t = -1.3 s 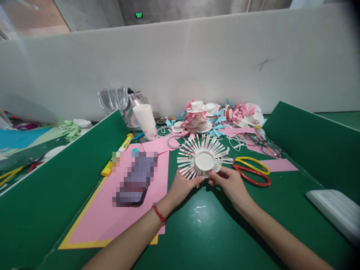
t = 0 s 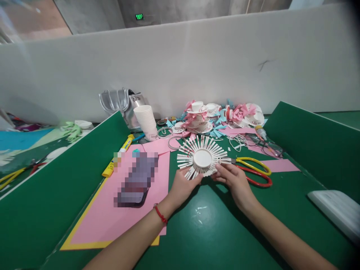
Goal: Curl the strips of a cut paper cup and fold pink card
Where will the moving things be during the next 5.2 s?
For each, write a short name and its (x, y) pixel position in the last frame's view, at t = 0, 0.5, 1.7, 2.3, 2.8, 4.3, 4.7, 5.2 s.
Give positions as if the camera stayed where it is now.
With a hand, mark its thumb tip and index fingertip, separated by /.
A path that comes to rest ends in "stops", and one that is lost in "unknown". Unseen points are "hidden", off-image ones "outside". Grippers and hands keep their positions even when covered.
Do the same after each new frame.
white paper cup cut into radial strips: (202, 158) (205, 156) (202, 156) (203, 157) (202, 156) (197, 155) (194, 154) (193, 154)
left hand: (204, 175)/(202, 178) (204, 172)/(202, 175) (206, 171)/(204, 177) (206, 172)/(204, 176) (207, 172)/(205, 175) (203, 170)/(201, 175) (201, 169)/(201, 171) (201, 169)/(200, 171)
right hand: (216, 166)/(214, 167) (218, 164)/(218, 163) (210, 170)/(212, 164) (210, 166)/(210, 165) (210, 167)/(210, 163) (205, 174)/(206, 174) (202, 182)/(202, 173) (206, 176)/(202, 174)

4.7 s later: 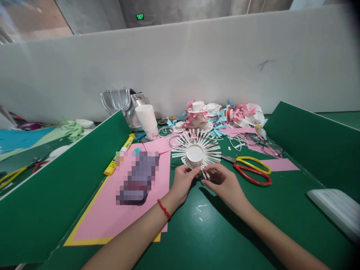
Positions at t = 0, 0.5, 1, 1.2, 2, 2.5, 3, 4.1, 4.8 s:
white paper cup cut into radial strips: (195, 153) (194, 153) (200, 154) (200, 154) (202, 154) (205, 156) (201, 155) (195, 154) (200, 157)
left hand: (202, 168)/(201, 169) (202, 168)/(201, 170) (203, 170)/(203, 173) (205, 171)/(205, 173) (206, 171)/(206, 168) (210, 174)/(209, 172) (205, 170)/(204, 172) (204, 169)/(202, 170) (207, 172)/(205, 175)
right hand: (202, 180)/(202, 172) (207, 174)/(202, 172) (209, 168)/(207, 170) (209, 168)/(208, 171) (210, 165)/(212, 165) (207, 172)/(207, 164) (208, 168)/(213, 160) (204, 180)/(203, 173) (211, 171)/(210, 172)

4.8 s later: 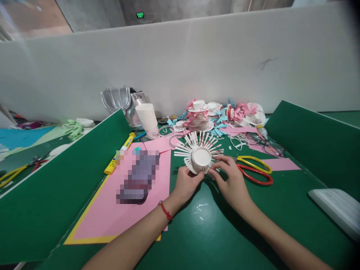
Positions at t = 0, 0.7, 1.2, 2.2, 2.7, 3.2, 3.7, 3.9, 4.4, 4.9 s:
right hand: (212, 170)/(210, 171) (212, 168)/(216, 168) (210, 170)/(215, 167) (206, 176)/(206, 176) (205, 175)/(205, 176) (209, 176)/(204, 175) (210, 174)/(206, 174) stops

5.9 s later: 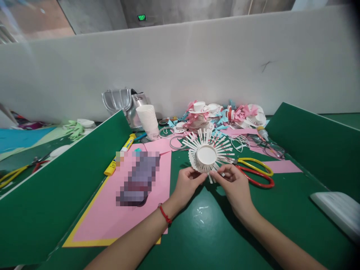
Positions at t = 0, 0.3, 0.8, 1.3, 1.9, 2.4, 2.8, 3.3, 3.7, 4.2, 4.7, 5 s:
left hand: (210, 175)/(209, 176) (208, 173)/(207, 173) (207, 174)/(205, 175) (208, 172)/(204, 178) (205, 172)/(205, 171) (209, 175)/(208, 176) (207, 173)/(207, 179) (209, 175)/(208, 178) (210, 175)/(209, 173) (207, 174)/(207, 169) (207, 175)/(207, 175) (208, 173)/(205, 178)
right hand: (212, 172)/(220, 172) (209, 173)/(216, 171) (207, 175)/(210, 176) (207, 176)/(208, 177) (211, 177)/(209, 176) (210, 174)/(214, 177) (211, 173)/(214, 175) (210, 173)/(214, 175) (210, 173)/(212, 173) (213, 170)/(214, 169) (208, 176)/(207, 174) (207, 177)/(206, 173)

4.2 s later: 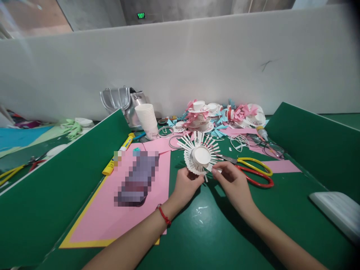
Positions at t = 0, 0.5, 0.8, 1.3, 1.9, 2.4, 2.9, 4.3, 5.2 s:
left hand: (206, 174)/(206, 169) (206, 175)/(206, 175) (207, 173)/(204, 178) (206, 173)/(203, 178) (203, 171)/(202, 175) (204, 173)/(205, 174) (207, 175)/(207, 175) (206, 172)/(204, 176) (204, 170)/(204, 173)
right hand: (212, 170)/(213, 169) (207, 176)/(206, 174) (206, 177)/(205, 173) (206, 179)/(203, 175) (210, 179)/(206, 178) (211, 175)/(209, 175) (211, 175)/(215, 177) (208, 175)/(208, 176) (211, 176)/(208, 176)

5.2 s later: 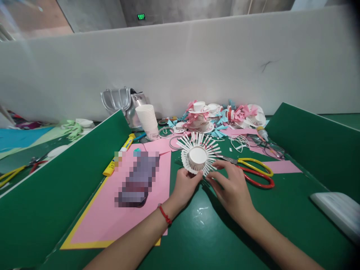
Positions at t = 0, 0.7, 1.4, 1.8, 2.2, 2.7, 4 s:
white paper cup cut into radial strips: (197, 155) (198, 156) (204, 159) (206, 157) (208, 157) (207, 158) (198, 154)
left hand: (205, 171)/(204, 173) (205, 171)/(203, 177) (205, 176)/(204, 180) (209, 177)/(206, 182) (210, 177)/(208, 182) (211, 176)/(209, 176) (205, 172)/(202, 179)

